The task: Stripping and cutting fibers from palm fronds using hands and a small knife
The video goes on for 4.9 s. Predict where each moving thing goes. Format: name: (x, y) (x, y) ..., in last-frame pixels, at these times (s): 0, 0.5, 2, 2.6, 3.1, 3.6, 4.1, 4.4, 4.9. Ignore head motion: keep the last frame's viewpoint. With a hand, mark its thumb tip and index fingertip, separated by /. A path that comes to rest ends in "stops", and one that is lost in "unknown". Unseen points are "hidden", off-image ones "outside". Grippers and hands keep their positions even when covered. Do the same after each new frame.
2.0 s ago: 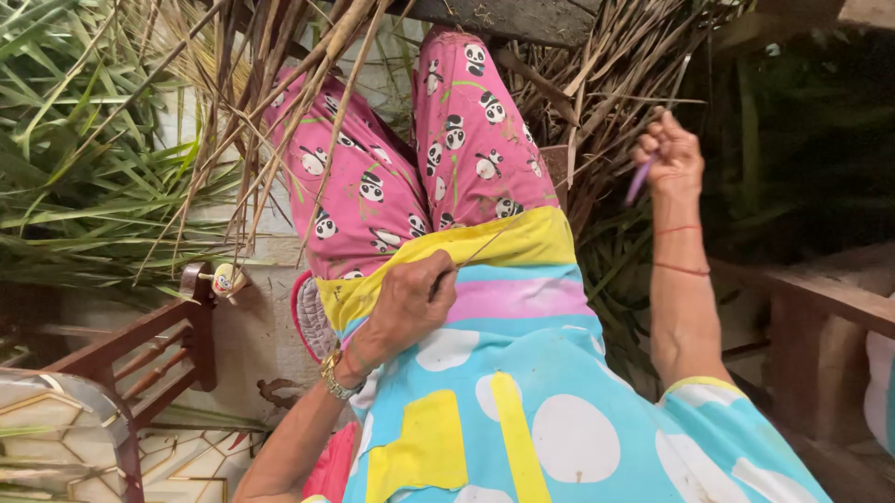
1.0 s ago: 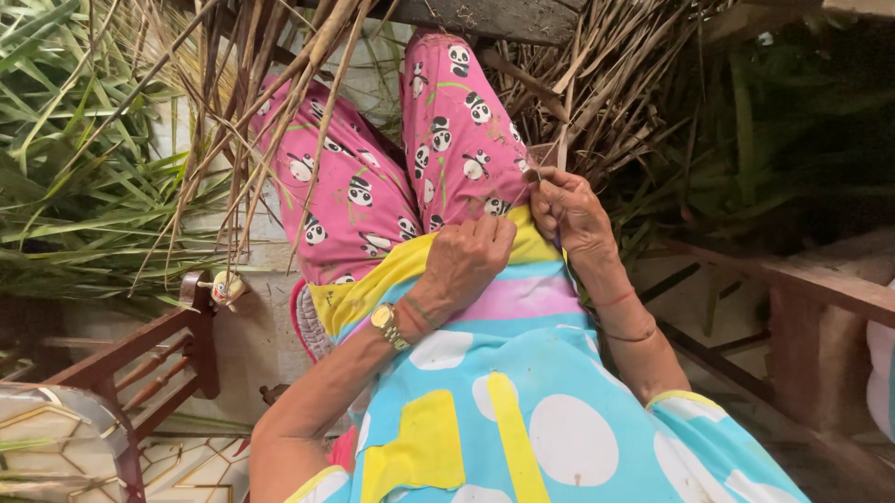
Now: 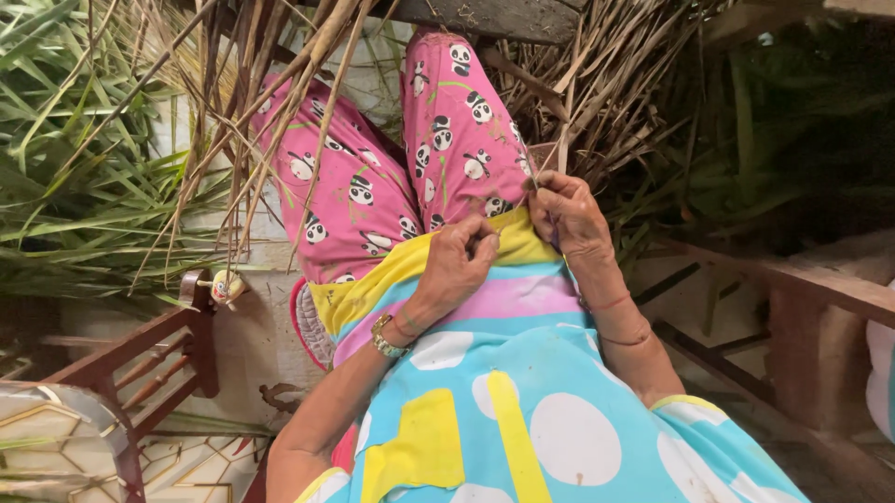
small purple-handled knife: (541, 196) (544, 190) (569, 188) (546, 187) (547, 183) (532, 188) (543, 185) (564, 178) (532, 193)
thin palm leaf midrib: (501, 229) (483, 256) (478, 213) (501, 214) (520, 204) (517, 193) (506, 208) (497, 222) (516, 200)
left hand: (494, 239)/(497, 244) (463, 279)/(468, 282) (465, 232)/(467, 237) (489, 245)/(485, 247) (506, 235)/(518, 216) (518, 193)/(524, 191) (492, 231)/(495, 232) (477, 247)/(483, 248) (515, 202)/(514, 203)
right hand: (535, 196)/(533, 187) (539, 187)/(534, 178) (562, 178)/(553, 158) (540, 174)/(534, 166) (540, 175)/(534, 162) (525, 191)/(523, 178) (538, 177)/(533, 172) (563, 153)/(558, 152) (526, 191)/(526, 184)

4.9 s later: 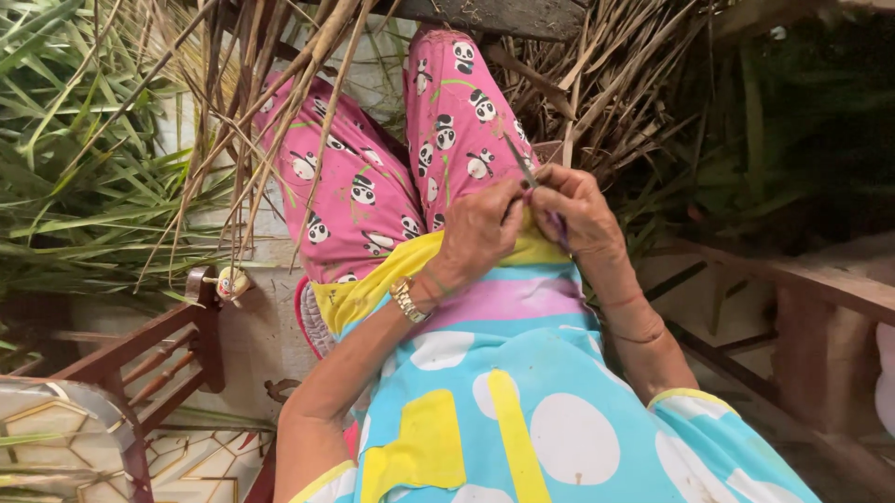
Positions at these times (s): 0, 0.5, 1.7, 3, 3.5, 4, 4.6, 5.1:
small purple-handled knife: (537, 191) (551, 187) (544, 188) (636, 121) (539, 192) (534, 193) (542, 186) (541, 185)
thin palm leaf midrib: (520, 198) (511, 210) (500, 228) (444, 269) (515, 199) (519, 200) (502, 221) (490, 245)
left hand: (519, 200)/(519, 202) (495, 227)/(501, 228) (492, 234)/(497, 236) (436, 278)/(440, 283) (512, 198)/(514, 196) (517, 199)/(522, 195) (500, 230)/(503, 233) (482, 256)/(486, 257)
right hand: (531, 190)/(531, 183) (546, 174)/(540, 169) (540, 181)/(537, 177) (636, 101)/(629, 102) (533, 196)/(530, 178) (529, 195)/(533, 189) (538, 185)/(539, 184) (538, 184)/(536, 182)

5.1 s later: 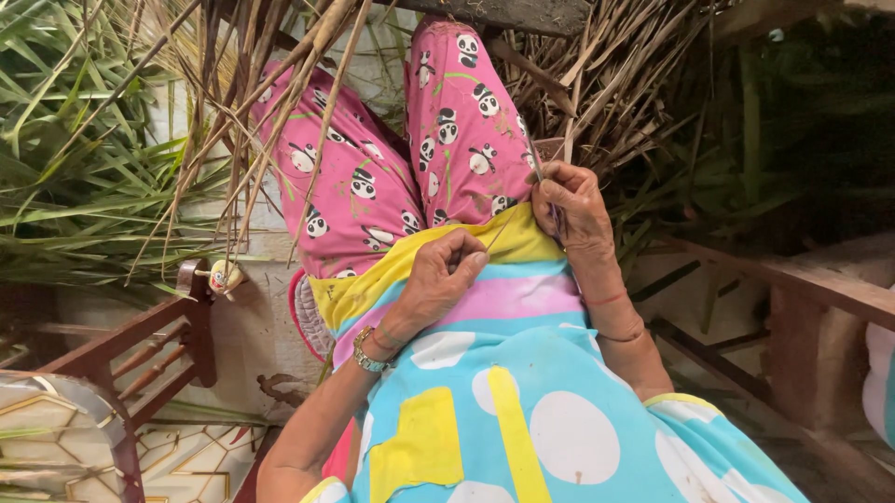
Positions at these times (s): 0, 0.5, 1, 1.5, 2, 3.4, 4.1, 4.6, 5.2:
small purple-handled knife: (543, 183) (569, 167) (595, 151) (631, 133) (618, 142) (547, 175) (556, 173) stops
thin palm leaf midrib: (491, 243) (491, 256) (490, 257) (457, 271) (450, 155) (503, 189) (501, 200) (515, 203) (496, 222)
left hand: (483, 254)/(486, 255) (478, 269)/(483, 269) (474, 275)/(477, 277) (449, 280)/(455, 280) (466, 162)/(492, 176) (501, 209)/(499, 212) (509, 193)/(515, 198) (516, 200)/(520, 205) (491, 226)/(498, 234)
right hand: (540, 182)/(537, 180) (569, 151)/(567, 150) (597, 122)/(590, 122) (649, 87)/(638, 92) (612, 129)/(607, 123) (539, 164)/(534, 158) (550, 169)/(544, 152) (544, 172)/(540, 165) (553, 160)/(546, 153)

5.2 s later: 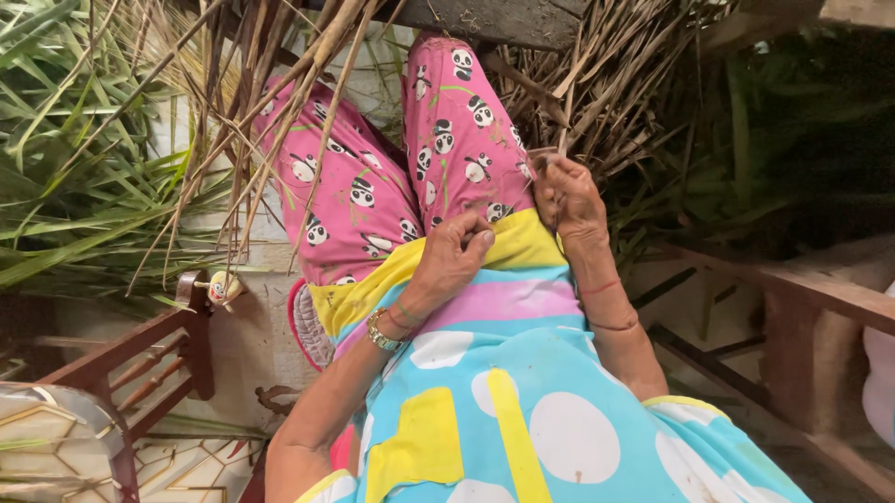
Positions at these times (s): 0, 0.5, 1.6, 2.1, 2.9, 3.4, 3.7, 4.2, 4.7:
small purple-handled knife: (550, 179) (529, 191) (543, 193) (551, 187) (543, 190) (549, 187) (580, 183) (545, 193) (551, 188)
thin palm leaf midrib: (492, 228) (509, 204) (503, 220) (498, 221) (513, 214) (494, 235) (483, 250) (510, 215) (493, 233)
left hand: (488, 231)/(495, 239) (509, 207)/(508, 208) (487, 249)/(492, 251) (486, 246)/(485, 253) (512, 217)/(515, 221) (488, 245)/(490, 249) (482, 252)/(484, 258) (509, 224)/(509, 231) (486, 240)/(489, 244)
right hand: (548, 167)/(540, 160) (526, 194)/(525, 182) (537, 185)/(531, 182) (548, 175)/(539, 173) (540, 189)/(532, 183) (543, 181)/(540, 174) (582, 158)/(577, 159) (538, 196)/(531, 186) (545, 176)/(538, 170)

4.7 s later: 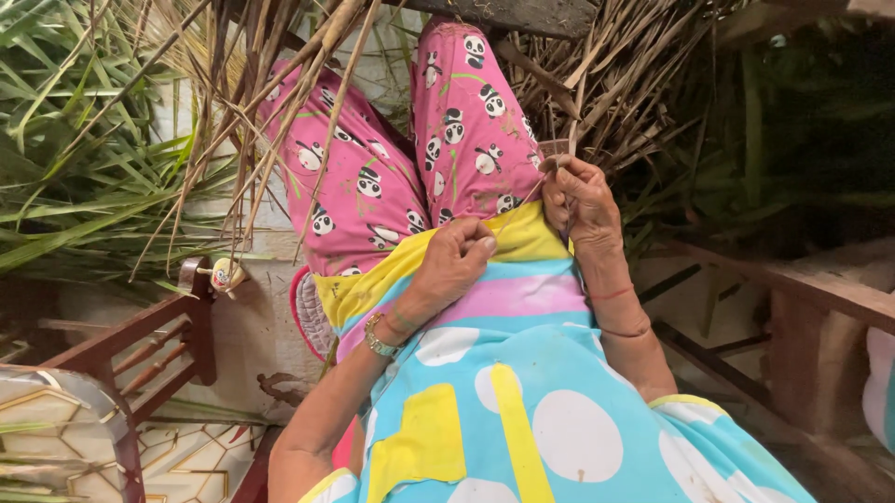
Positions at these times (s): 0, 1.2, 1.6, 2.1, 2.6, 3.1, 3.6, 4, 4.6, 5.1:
small purple-handled knife: (561, 182) (562, 178) (560, 180) (539, 180) (527, 193) (539, 197) (553, 202) (587, 190) (652, 172) (558, 219)
thin palm leaf midrib: (501, 226) (502, 229) (487, 224) (523, 201) (523, 186) (516, 208) (508, 232) (512, 249) (463, 248) (489, 316)
left hand: (493, 234)/(497, 238) (488, 246)/(487, 256) (478, 238)/(477, 243) (524, 203)/(533, 193) (523, 189)/(531, 192) (537, 192)/(538, 200) (505, 238)/(509, 237) (495, 266)/(494, 272) (470, 254)/(475, 253) (546, 234)/(552, 232)
right hand: (556, 170)/(548, 163) (556, 168)/(547, 164) (557, 170)/(546, 164) (542, 203)/(526, 197) (525, 205)/(516, 196) (517, 225)/(516, 209) (549, 204)/(536, 186) (585, 188)/(570, 175) (662, 129)/(653, 124) (553, 228)/(544, 204)

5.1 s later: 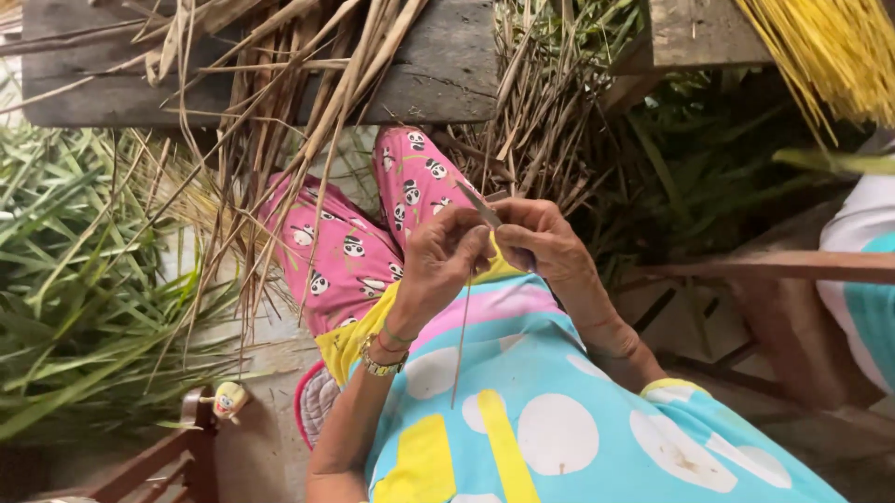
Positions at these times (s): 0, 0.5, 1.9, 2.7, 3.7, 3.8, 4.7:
small purple-handled knife: (498, 225) (528, 208) (553, 207) (510, 192) (496, 195) (499, 195) (490, 176)
thin palm leaf midrib: (464, 314) (471, 214) hidden (263, 388) hidden hidden hidden
left hand: (487, 229)/(490, 226) (481, 242)/(487, 239) (360, 301)/(360, 304) (284, 388)/(283, 379) (329, 278)/(332, 284) (319, 279)/(329, 274) (312, 283)/(296, 263)
right hand: (497, 233)/(484, 217) (517, 194)/(512, 180) (553, 158)/(546, 163) (501, 185)/(512, 190) (482, 187)/(482, 185) (485, 188)/(482, 183) (471, 180)/(474, 173)

